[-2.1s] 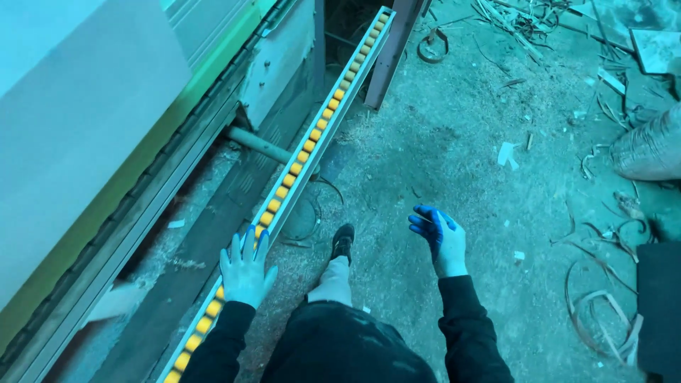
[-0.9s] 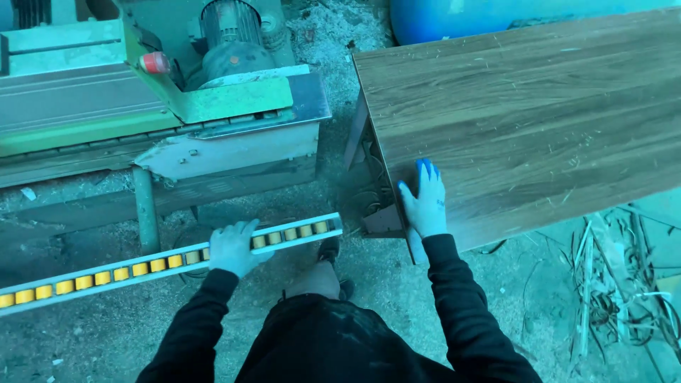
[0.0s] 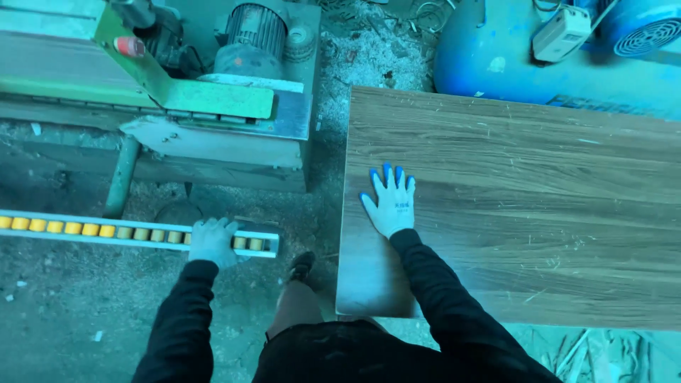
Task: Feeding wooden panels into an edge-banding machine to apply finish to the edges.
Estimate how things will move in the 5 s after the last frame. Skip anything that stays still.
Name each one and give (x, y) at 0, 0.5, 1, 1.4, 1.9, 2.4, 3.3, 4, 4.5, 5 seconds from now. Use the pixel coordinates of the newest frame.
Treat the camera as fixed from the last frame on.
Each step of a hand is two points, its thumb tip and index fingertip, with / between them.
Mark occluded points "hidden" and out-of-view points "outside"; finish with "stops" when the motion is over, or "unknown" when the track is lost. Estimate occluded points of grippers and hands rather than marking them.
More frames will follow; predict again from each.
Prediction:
right hand: (361, 196)/(372, 170) (415, 198)/(436, 182) (340, 201)/(344, 180) (347, 198)/(355, 180) (358, 195)/(371, 178) (351, 196)/(365, 177) (342, 198)/(346, 192) (344, 197)/(348, 193) (345, 195)/(349, 191) (346, 195)/(351, 187)

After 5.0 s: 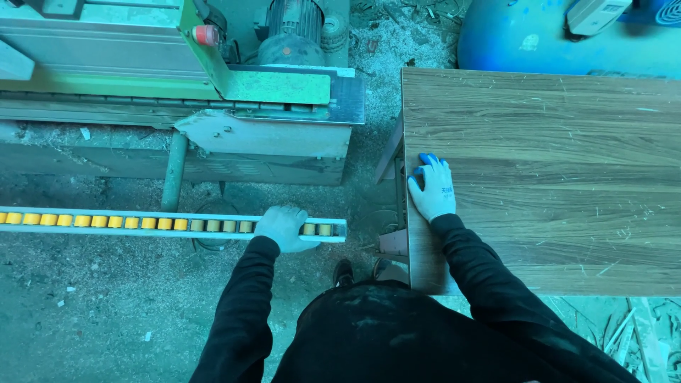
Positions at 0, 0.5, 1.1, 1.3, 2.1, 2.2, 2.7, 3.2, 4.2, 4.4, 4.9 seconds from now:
long dark gray panel with white label: hidden (315, 81) (326, 85) (331, 85) (470, 207) (472, 228) (488, 242) (499, 244) outside outside outside
left hand: (316, 244)/(302, 221) (316, 244)/(303, 221) (320, 244)/(306, 223) (318, 244)/(304, 221) (487, 315)/(500, 266) (535, 349)/(554, 303) (385, 217)/(353, 195) (391, 231)/(375, 222) outside outside outside
right hand: (408, 178)/(413, 170) (409, 175)/(414, 156) (388, 120)/(403, 74) (391, 112)/(398, 72) (493, 290)/(528, 257) (508, 302)/(532, 268) (565, 271)/(573, 238) (584, 248)/(613, 236) outside outside outside

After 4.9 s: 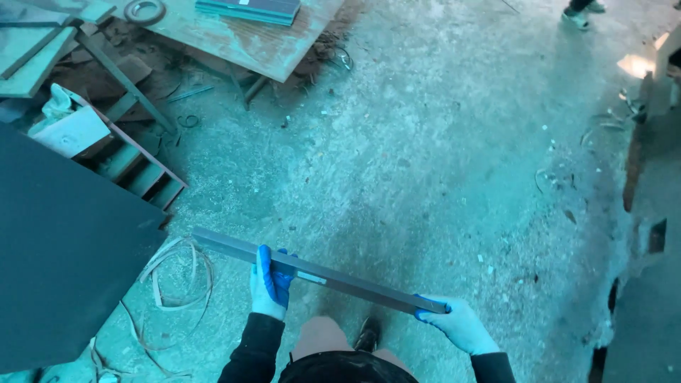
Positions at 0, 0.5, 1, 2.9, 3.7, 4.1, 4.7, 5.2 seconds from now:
long dark gray panel with white label: (319, 276) (348, 105) outside outside outside outside hidden hidden
left hand: (264, 250)/(264, 247) (352, 118)/(345, 131) (396, 14)/(392, 26) (348, 45)/(347, 55) (318, 21)/(316, 33) (327, 13)/(324, 24) outside outside
right hand: (417, 313)/(412, 300) (413, 128)/(409, 141) (400, 8)/(397, 21) (305, 5)/(299, 8) outside outside outside outside

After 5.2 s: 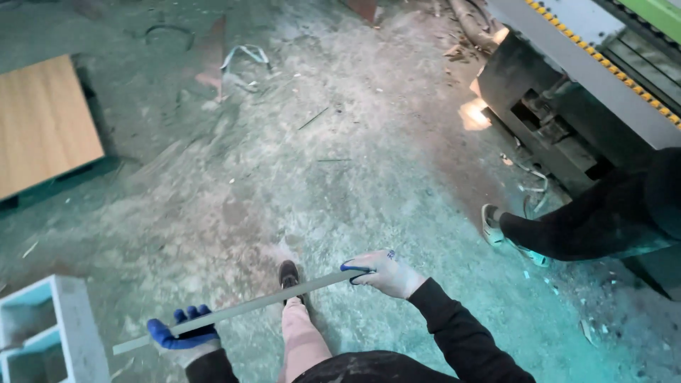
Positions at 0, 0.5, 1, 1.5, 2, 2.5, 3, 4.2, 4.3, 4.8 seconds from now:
long dark gray panel with white label: (245, 307) (335, 129) outside outside outside outside outside outside outside outside
left hand: (153, 320)/(176, 318) (266, 107)/(262, 112) (345, 7)/(343, 11) outside outside outside outside outside outside outside
right hand: (352, 280)/(343, 269) (409, 144)/(412, 141) (498, 14)/(502, 13) outside outside outside outside outside outside outside

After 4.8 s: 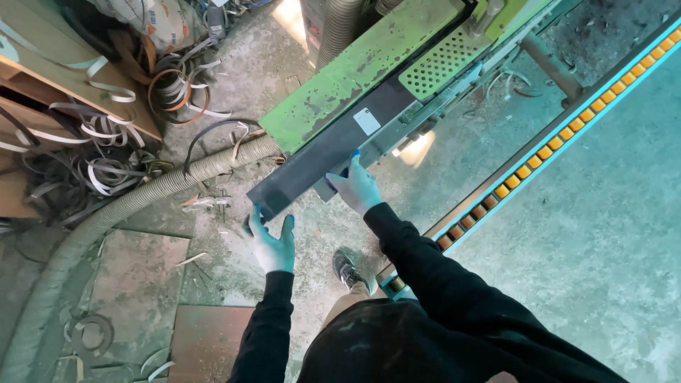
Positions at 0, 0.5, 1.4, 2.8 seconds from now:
long dark gray panel with white label: (338, 144) (374, 116) (412, 51) hidden
left hand: (291, 217)/(255, 205) (331, 178)/(325, 172) (395, 108)/(372, 109) (675, 43)/outside
right hand: (321, 174)/(355, 151) (374, 126)/(403, 118) (544, 224)/(536, 210) outside

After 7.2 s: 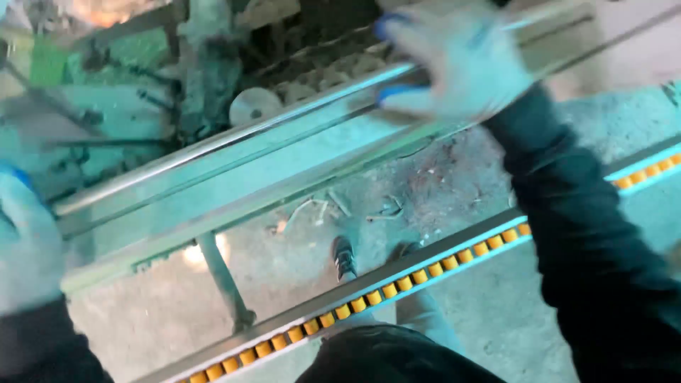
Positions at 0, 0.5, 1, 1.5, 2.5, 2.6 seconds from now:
left hand: (53, 175)/(22, 151) (468, 292)/(469, 246) (592, 204)/(622, 164) outside outside outside
right hand: (385, 115)/(388, 29) (582, 282)/(606, 265) outside outside outside outside

